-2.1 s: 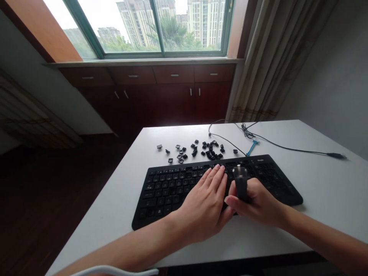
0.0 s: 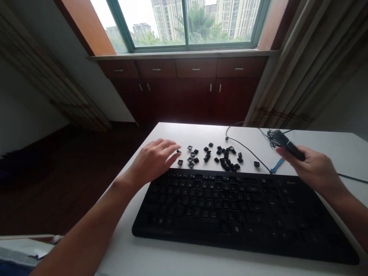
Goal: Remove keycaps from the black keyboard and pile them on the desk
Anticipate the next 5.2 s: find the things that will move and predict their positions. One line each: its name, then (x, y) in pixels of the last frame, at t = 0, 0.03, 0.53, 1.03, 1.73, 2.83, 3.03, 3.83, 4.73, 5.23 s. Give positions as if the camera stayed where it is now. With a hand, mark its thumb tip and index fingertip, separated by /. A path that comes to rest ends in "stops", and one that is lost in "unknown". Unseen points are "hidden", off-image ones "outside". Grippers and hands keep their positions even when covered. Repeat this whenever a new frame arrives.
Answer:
black keycap puller tool: (289, 146) (288, 147) (290, 146) (311, 145) (295, 180) (264, 190) (256, 194) (240, 197) (271, 216) (266, 214)
left hand: (181, 156)/(183, 150) (180, 156)/(182, 150) (177, 157)/(179, 155) (174, 153)/(175, 154) (216, 210)/(230, 190) (245, 248)/(234, 224) (241, 237)/(230, 229) (241, 235)/(230, 231) (246, 240)/(234, 232) (255, 253)/(243, 203)
right hand: (279, 151)/(284, 155) (279, 151)/(284, 155) (281, 149)/(284, 153) (290, 146)/(291, 160) (263, 179)/(274, 207) (244, 206)/(281, 235) (238, 209)/(270, 234) (239, 218)/(257, 226) (239, 208)/(264, 228) (233, 210)/(244, 227)

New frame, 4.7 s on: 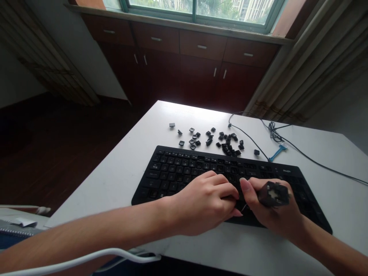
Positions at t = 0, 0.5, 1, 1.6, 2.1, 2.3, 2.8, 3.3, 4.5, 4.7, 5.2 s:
black keycap puller tool: (270, 195) (268, 193) (279, 181) (267, 177) (294, 174) (291, 173) (276, 173) (285, 189) (280, 196) (279, 197) (277, 197)
left hand: (244, 215)/(232, 209) (251, 226)/(243, 184) (249, 215)/(244, 200) (248, 222)/(244, 179) (260, 228)/(249, 185) (253, 194)/(248, 183) (241, 178)/(239, 174) (232, 183)/(241, 178) (235, 189)/(238, 193) (234, 190)/(237, 194) (233, 189)/(234, 197)
right hand: (239, 188)/(261, 206) (236, 188)/(243, 204) (250, 183)/(251, 202) (243, 175)/(253, 203) (262, 173)/(272, 198) (267, 162)/(260, 174) (254, 169)/(243, 169) (259, 180)/(248, 177) (254, 190)/(246, 183) (250, 193)/(245, 185) (246, 188)/(243, 187)

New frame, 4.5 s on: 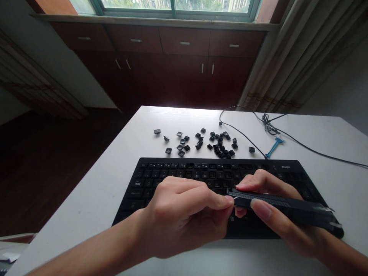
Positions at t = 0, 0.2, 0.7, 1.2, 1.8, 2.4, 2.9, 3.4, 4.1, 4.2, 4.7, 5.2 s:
black keycap puller tool: (282, 208) (281, 209) (278, 209) (276, 218) (275, 218) (274, 218) (269, 211) (270, 198) (276, 191) (278, 191) (282, 185) (276, 189)
left hand: (227, 206)/(229, 212) (225, 207)/(229, 214) (224, 206)/(226, 217) (219, 215)/(220, 220) (220, 220)/(226, 214) (222, 211)/(224, 213) (222, 202)/(221, 207) (225, 211)/(221, 219) (230, 204)/(237, 200) (229, 194)/(232, 192) (229, 185)/(216, 213) (232, 209)/(206, 228)
right hand: (250, 203)/(241, 193) (246, 205)/(240, 196) (241, 200)/(239, 197) (240, 205)/(240, 193) (241, 205)/(241, 196) (241, 200)/(240, 194) (237, 194)/(237, 190) (237, 191)/(238, 208) (245, 180)/(244, 195) (245, 178)/(243, 191) (254, 173)/(247, 184) (246, 186)/(244, 196)

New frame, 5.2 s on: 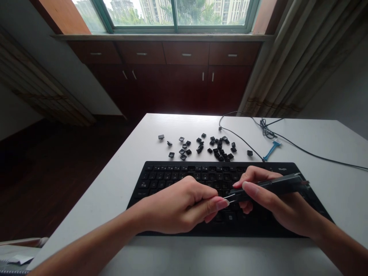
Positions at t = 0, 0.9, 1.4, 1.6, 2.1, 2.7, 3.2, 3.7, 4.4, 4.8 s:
black keycap puller tool: (268, 188) (271, 196) (270, 184) (265, 184) (262, 177) (252, 168) (246, 181) (245, 175) (243, 180) (245, 178)
left hand: (228, 206)/(205, 224) (225, 197)/(196, 212) (216, 190)/(228, 176) (212, 189)/(226, 177) (219, 186)/(229, 179) (219, 171)/(218, 165) (227, 184)/(226, 170) (231, 192)/(234, 173) (230, 201)/(229, 181) (230, 195)/(226, 184)
right hand: (241, 185)/(241, 195) (239, 187)/(230, 192) (244, 174)/(232, 176) (240, 175)/(229, 175) (251, 176)/(229, 175) (253, 167)/(235, 172) (245, 180)/(230, 176) (236, 183)/(237, 170) (235, 188)/(225, 174) (238, 188)/(224, 174)

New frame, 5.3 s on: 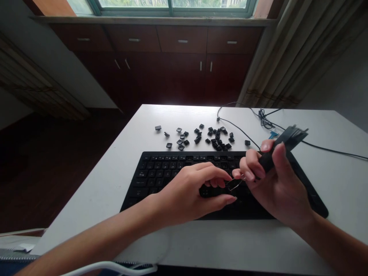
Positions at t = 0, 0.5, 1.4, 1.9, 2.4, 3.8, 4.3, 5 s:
black keycap puller tool: (277, 151) (288, 174) (267, 183) (265, 194) (279, 174) (253, 160) (257, 151) (256, 151)
left hand: (234, 202)/(231, 181) (234, 218)/(228, 199) (231, 214)/(231, 194) (244, 210)/(245, 169) (243, 206)/(246, 173) (165, 140)/(165, 138) (178, 141)/(184, 139) (182, 144)/(189, 137)
right hand: (282, 142)/(268, 154) (268, 164)/(274, 196) (237, 165)/(246, 204) (228, 179)/(241, 209) (244, 169)/(253, 206) (247, 162)/(245, 154) (248, 155)/(255, 150) (247, 157)/(255, 151)

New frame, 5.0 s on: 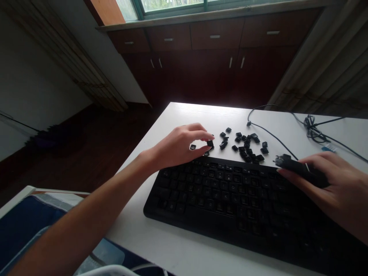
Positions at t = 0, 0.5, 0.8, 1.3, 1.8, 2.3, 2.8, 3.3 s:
black keycap puller tool: (302, 171) (296, 174) (294, 175) (292, 183) (288, 183) stops
small black keycap: (210, 144) (217, 162) (219, 166) (221, 172) (222, 169) (217, 156) (206, 146) (208, 148)
left hand: (208, 149)/(216, 141) (221, 170)/(217, 160) (220, 170)/(227, 164) (221, 176)/(230, 174) (220, 174)/(228, 170) (215, 160)/(219, 157) (205, 148)/(208, 145) (204, 148)/(206, 146)
right hand: (288, 177)/(297, 169) (285, 179)/(289, 168) (285, 180)/(288, 169) (282, 188)/(284, 177) (279, 190)/(279, 178) (279, 190)/(280, 173) (278, 188)/(279, 175) (279, 189)/(279, 177)

